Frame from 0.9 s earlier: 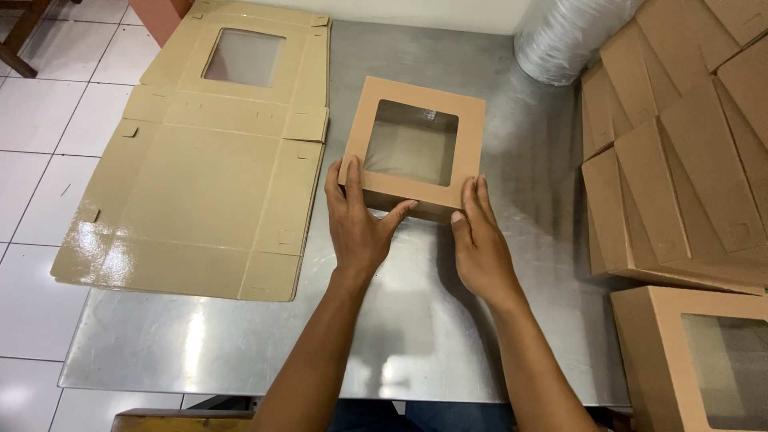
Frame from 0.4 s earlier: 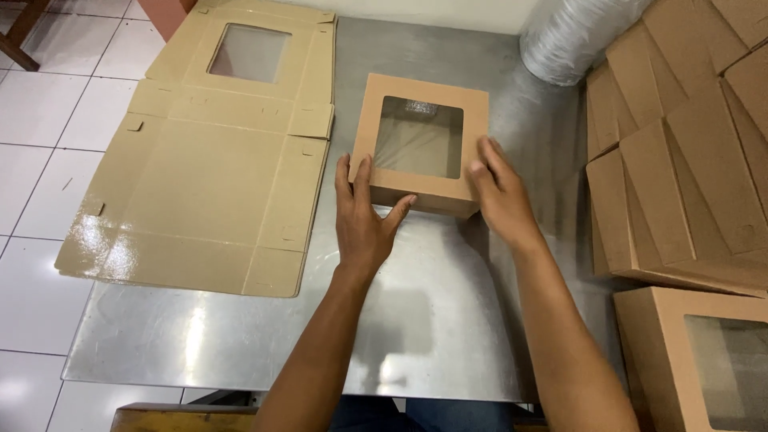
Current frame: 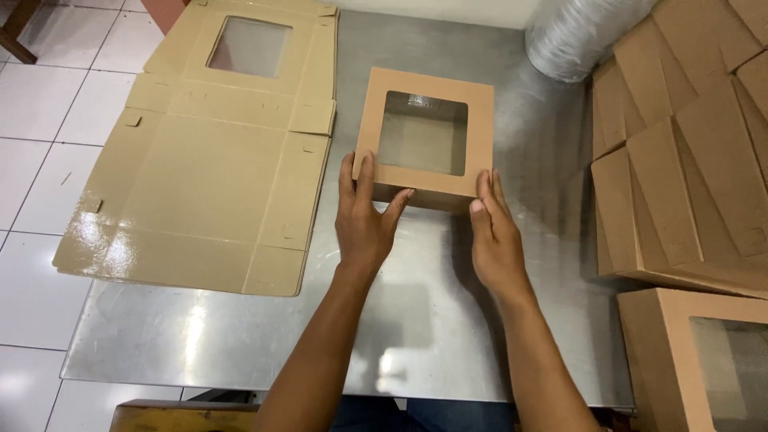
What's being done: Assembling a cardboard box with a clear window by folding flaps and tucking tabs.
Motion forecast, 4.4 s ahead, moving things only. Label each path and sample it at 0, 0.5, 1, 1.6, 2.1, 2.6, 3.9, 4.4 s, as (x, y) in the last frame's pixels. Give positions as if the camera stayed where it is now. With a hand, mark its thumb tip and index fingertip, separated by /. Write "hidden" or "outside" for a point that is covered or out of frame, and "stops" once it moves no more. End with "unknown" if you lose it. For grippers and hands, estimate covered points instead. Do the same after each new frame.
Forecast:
brown cardboard box with clear window: (425, 137) (440, 134) (437, 156) (434, 149) (435, 131) (452, 165) (444, 136) (448, 163)
left hand: (411, 194)/(368, 153) (411, 196)/(405, 177) (427, 217)/(381, 149) (426, 210)/(372, 150) (399, 190)/(391, 168) (434, 224)/(390, 154) (392, 184)/(370, 165) (428, 217)/(372, 147)
right hand: (475, 200)/(483, 172) (509, 140)/(538, 113) (500, 130)/(519, 102) (469, 211)/(489, 181) (505, 147)/(512, 118) (524, 138)/(514, 108) (525, 142)/(516, 113) (522, 131)/(502, 107)

